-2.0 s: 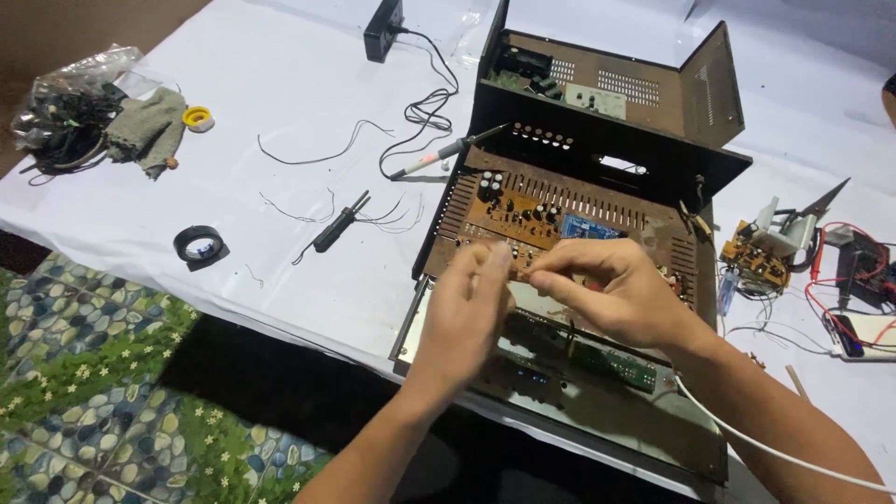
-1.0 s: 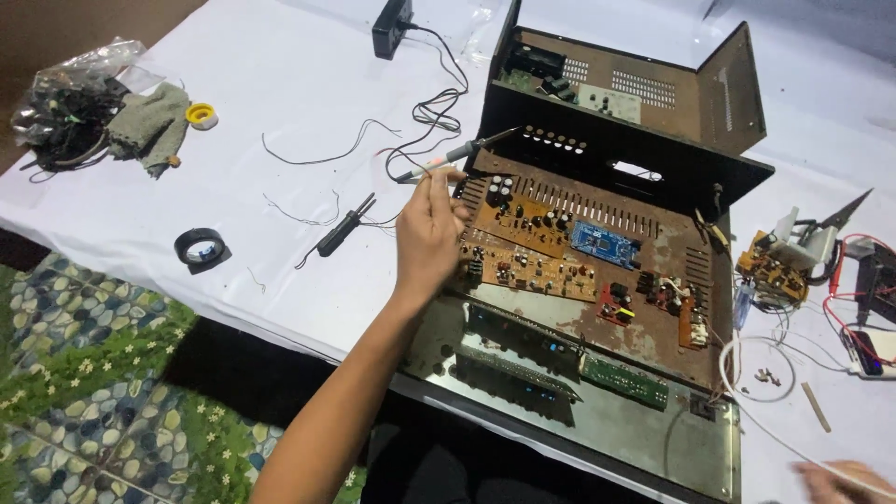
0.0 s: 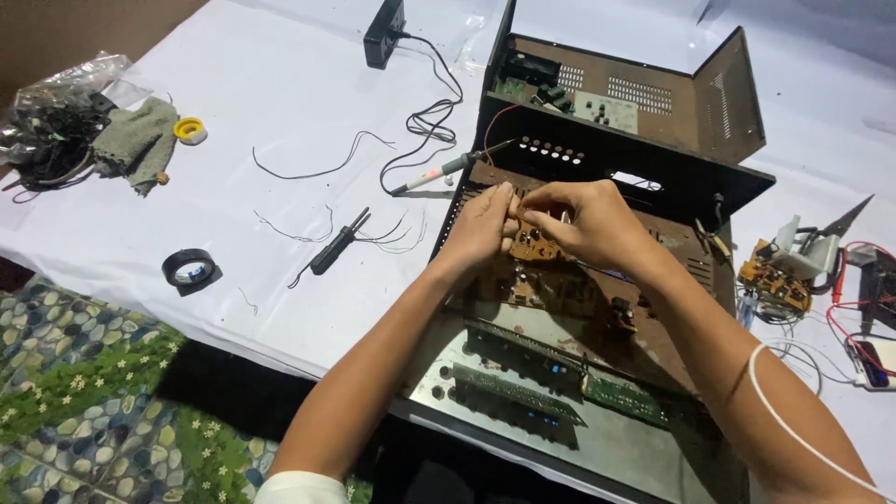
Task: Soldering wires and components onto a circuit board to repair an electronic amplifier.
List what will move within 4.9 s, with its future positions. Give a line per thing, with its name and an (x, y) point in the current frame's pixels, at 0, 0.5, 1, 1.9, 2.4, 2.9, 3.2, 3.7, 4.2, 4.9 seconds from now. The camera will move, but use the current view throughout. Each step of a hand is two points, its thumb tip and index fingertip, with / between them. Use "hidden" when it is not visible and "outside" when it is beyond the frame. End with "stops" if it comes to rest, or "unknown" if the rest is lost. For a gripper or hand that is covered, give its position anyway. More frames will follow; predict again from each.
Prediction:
grey and white soldering iron: (442, 169) (442, 169) (442, 169) (442, 169) (461, 158) (446, 159) (442, 140) (591, 129) (630, 172) (623, 178)
thin red and black wire: (490, 157) (487, 161) (461, 160) (454, 145) (440, 143) (430, 147) (433, 148) (484, 165) (505, 192) (512, 209)
left hand: (506, 179)/(516, 214) (495, 170)/(489, 190) (470, 160)/(467, 195) (460, 159)/(454, 192) (452, 157)/(452, 193) (445, 156)/(446, 188) (450, 160)/(453, 193) (481, 182)/(472, 208) (497, 198)/(479, 214) (502, 207)/(481, 216)
right hand: (528, 215)/(521, 203) (511, 210)/(503, 209) (494, 195)/(485, 193) (477, 157)/(479, 150) (489, 147)/(496, 142) (459, 163)/(456, 154) (455, 154)/(460, 151) (588, 129)/(588, 137) (633, 163)/(624, 173) (623, 174)/(619, 183)

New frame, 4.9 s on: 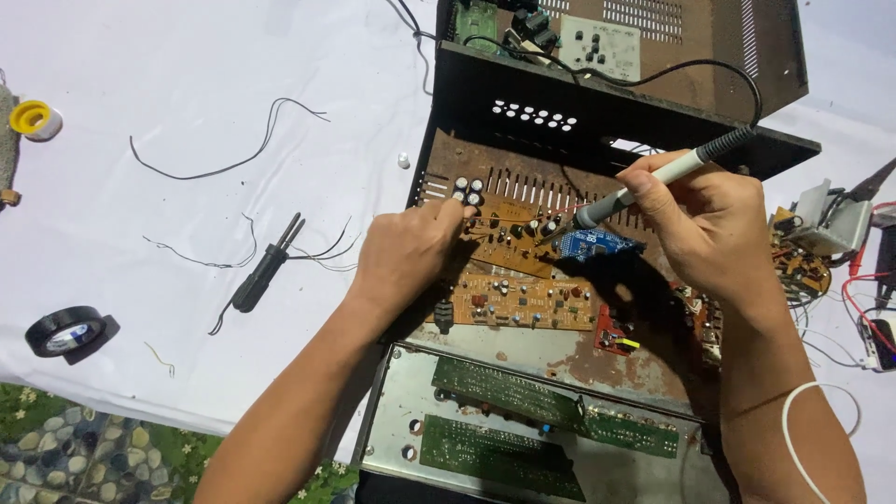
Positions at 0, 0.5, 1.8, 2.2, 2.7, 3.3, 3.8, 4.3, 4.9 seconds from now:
grey and white soldering iron: (634, 190) (641, 193) (639, 195) (636, 196) (636, 198) (635, 199) (629, 201) (599, 202) (613, 185)
thin red and black wire: (483, 217) (482, 230) (481, 244) (487, 249) (484, 246) (492, 249) (501, 248) (497, 247) (508, 234)
left hand: (469, 215)/(443, 228) (482, 226)/(453, 228) (452, 229)/(448, 236) (467, 245)/(461, 244) (460, 233)/(451, 240) (453, 232)/(463, 237) (469, 226)/(473, 230) (484, 224)/(472, 228) (478, 222)/(475, 225)
right hand: (633, 179)/(626, 187) (638, 179)/(630, 184) (636, 181)/(626, 187) (637, 180)/(626, 187) (638, 180)/(626, 185) (636, 182)/(626, 185) (631, 183)/(620, 188) (600, 188)/(593, 193) (619, 170)/(608, 176)

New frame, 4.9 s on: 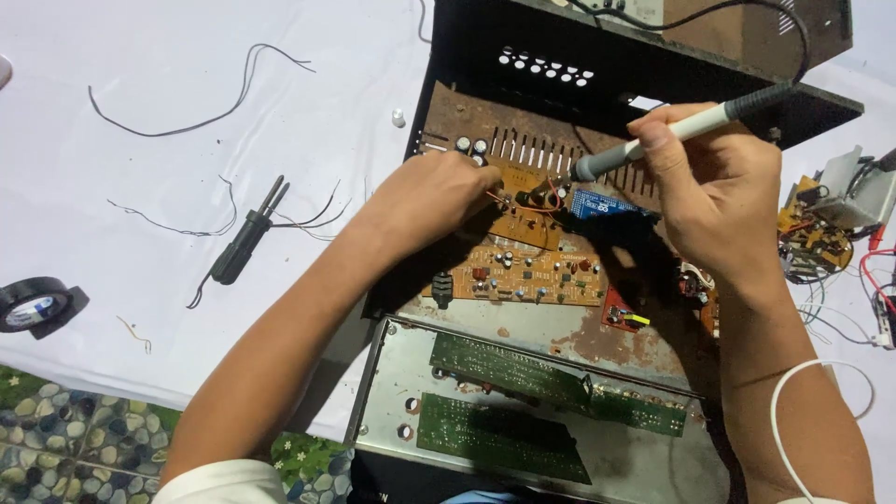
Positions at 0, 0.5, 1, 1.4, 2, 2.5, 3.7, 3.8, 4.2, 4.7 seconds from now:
grey and white soldering iron: (644, 144) (646, 144) (648, 145) (645, 148) (634, 151) (625, 154) (619, 156) (615, 157) (605, 167) (592, 175)
left hand: (480, 188)/(477, 192) (484, 170)/(490, 174) (485, 173)/(492, 178) (486, 173)/(487, 181) (480, 187)/(465, 200) (473, 193)/(460, 208) (493, 193)/(465, 211) stops
right hand: (646, 129)/(631, 136) (651, 122)/(638, 130) (656, 120)/(643, 129) (655, 122)/(642, 129) (641, 129)/(628, 138) (634, 133)/(621, 143) (626, 138)/(616, 143) (621, 140)/(612, 147) (608, 148)/(603, 156) (583, 163)/(589, 164)

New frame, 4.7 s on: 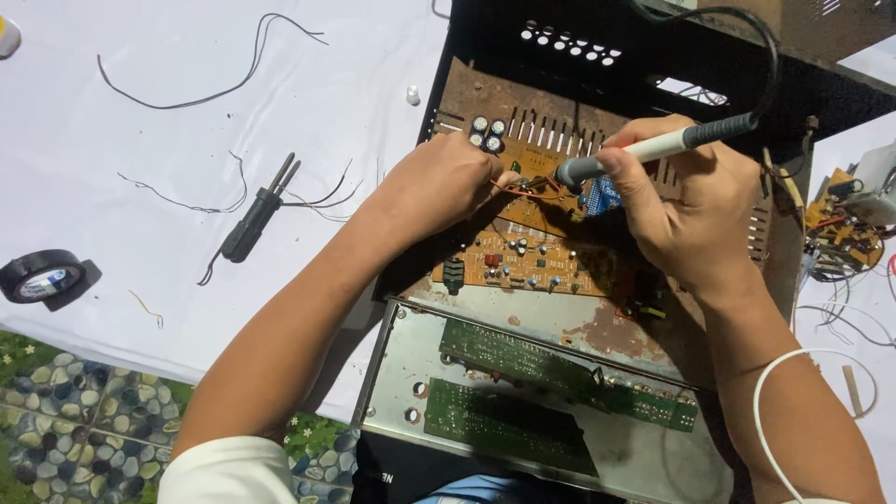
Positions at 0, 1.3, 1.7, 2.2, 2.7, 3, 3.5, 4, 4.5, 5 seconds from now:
grey and white soldering iron: (620, 158) (619, 143) (622, 141) (624, 146) (595, 143) (594, 148) (597, 142) (597, 143) stops
thin red and black wire: (518, 192) (509, 188) (513, 194) (515, 200) (509, 192) (508, 196) (513, 194) (512, 201) (504, 212) (518, 199)
left hand: (509, 178)/(483, 192) (491, 196)/(486, 190) (497, 222)/(494, 211) (501, 224)/(487, 214) (501, 218)/(485, 212) (504, 230)/(486, 221) (507, 229)/(488, 220) (528, 235)/(484, 235) (484, 244)/(459, 218) (509, 210)/(509, 207)
right hand: (611, 146)/(617, 147) (596, 145)/(609, 129) (592, 150)/(601, 135) (572, 155)/(590, 148) (561, 167)/(574, 153) (561, 170)/(574, 157) (565, 166)/(577, 152) stops

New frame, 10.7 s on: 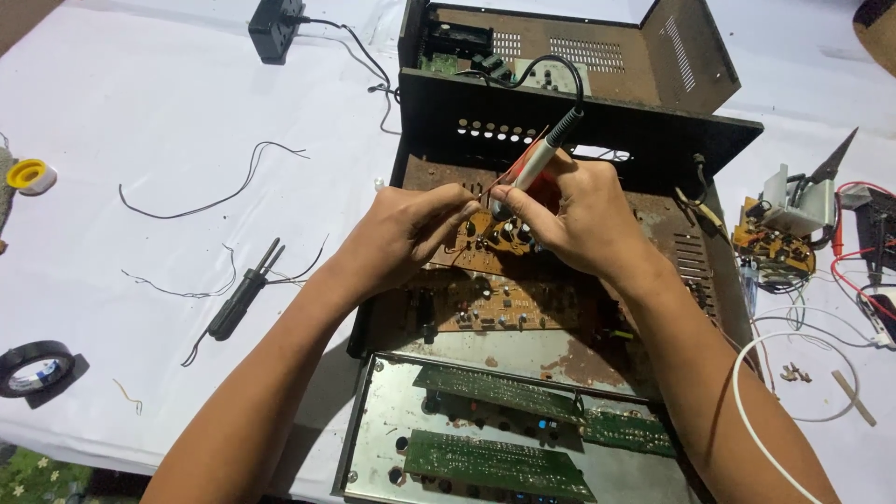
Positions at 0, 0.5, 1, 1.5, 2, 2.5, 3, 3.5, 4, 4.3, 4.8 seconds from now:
thin red and black wire: (487, 189) (487, 189) (491, 188) (491, 192) (490, 192) (492, 189) (499, 185) (491, 229) (485, 236) (480, 240) (481, 243)
left hand: (469, 208)/(473, 221) (469, 208)/(473, 220) (472, 211)/(476, 218) (467, 216)/(471, 218) (462, 217)/(468, 222) (460, 216)/(465, 224) (475, 221)/(459, 243) (479, 231)/(451, 253) (463, 263)/(484, 225) (442, 273)/(456, 256) (471, 288)/(477, 278)

